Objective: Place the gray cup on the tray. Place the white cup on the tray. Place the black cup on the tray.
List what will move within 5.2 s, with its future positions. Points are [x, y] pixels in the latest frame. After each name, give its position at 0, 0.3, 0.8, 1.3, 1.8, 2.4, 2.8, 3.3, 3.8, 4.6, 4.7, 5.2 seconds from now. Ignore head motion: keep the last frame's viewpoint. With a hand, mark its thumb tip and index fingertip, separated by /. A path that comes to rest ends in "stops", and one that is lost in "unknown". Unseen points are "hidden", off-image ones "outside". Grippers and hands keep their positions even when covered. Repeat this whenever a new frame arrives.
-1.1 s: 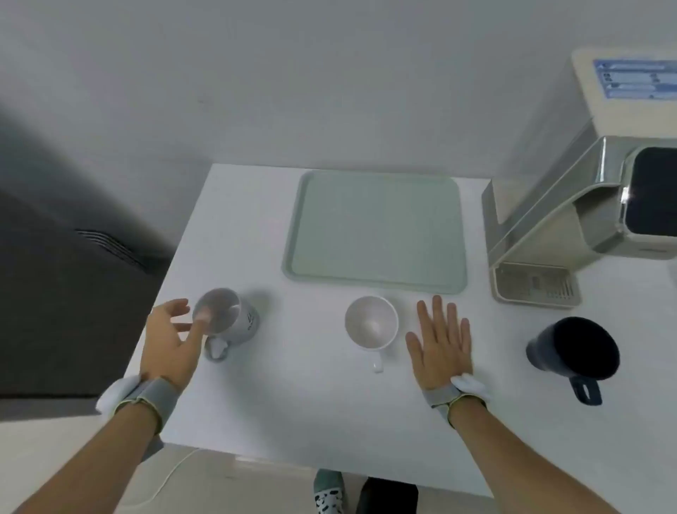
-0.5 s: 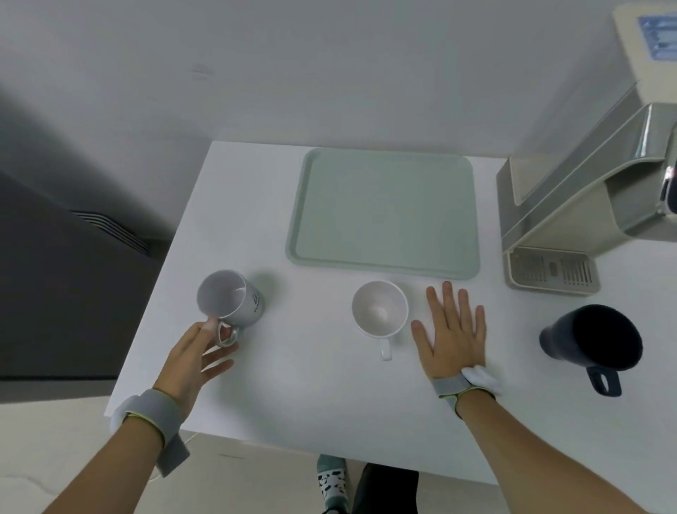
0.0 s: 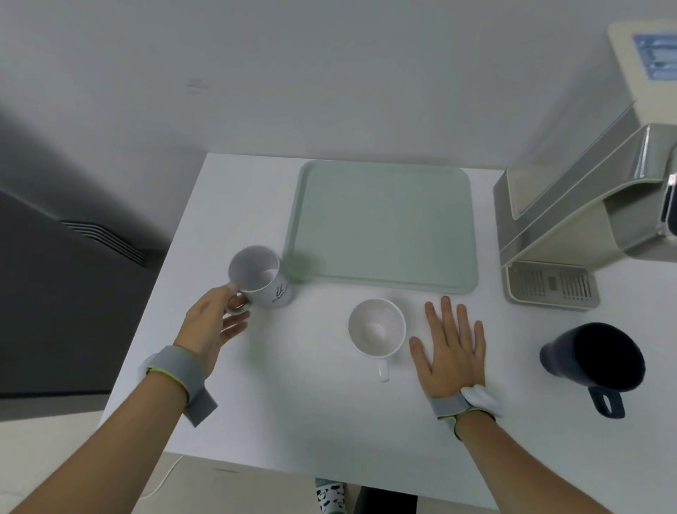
gray cup: [261, 277] [297, 210] [323, 202] stops
white cup: [377, 329] [377, 329] [377, 329] [377, 329] [377, 329] [377, 329] [377, 310] [388, 205] stops
black cup: [594, 357] [594, 357] [594, 357] [594, 357] [594, 357] [594, 357] [594, 357] [594, 357] [594, 357] [594, 357] [593, 357] [570, 341]
left hand: [234, 286]/[242, 295] [280, 216]/[281, 230] [310, 205]/[308, 223] [309, 212]/[298, 224] [325, 329]/[323, 301] stops
right hand: [418, 341]/[433, 307] [418, 341]/[434, 306] [418, 339]/[436, 304] [417, 339]/[434, 304] [417, 338]/[434, 304] [381, 368]/[390, 361] [391, 348]/[381, 358] [398, 234]/[392, 239] [394, 232]/[387, 235] [581, 395]/[604, 410] [595, 398]/[609, 404] [580, 377]/[569, 389]

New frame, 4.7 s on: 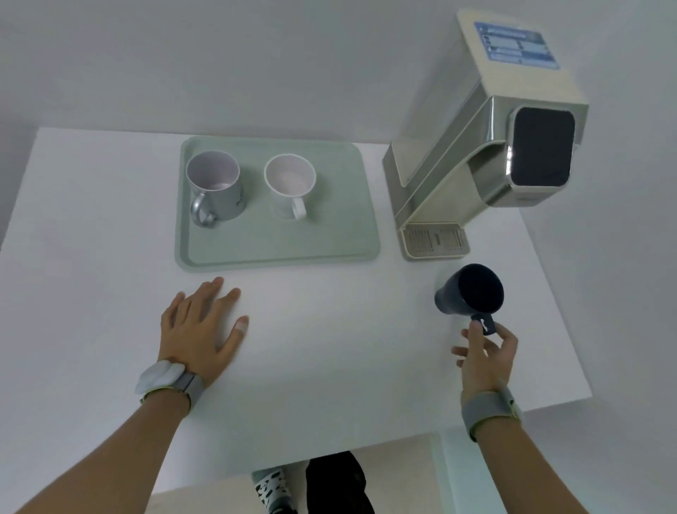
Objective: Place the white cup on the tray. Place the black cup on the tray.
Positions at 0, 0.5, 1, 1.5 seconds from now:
black cup: [471, 291] [455, 282] [374, 194] [357, 185]
right hand: [476, 322]/[485, 324] [465, 309]/[459, 320] [386, 220]/[382, 232] [366, 207]/[360, 218]

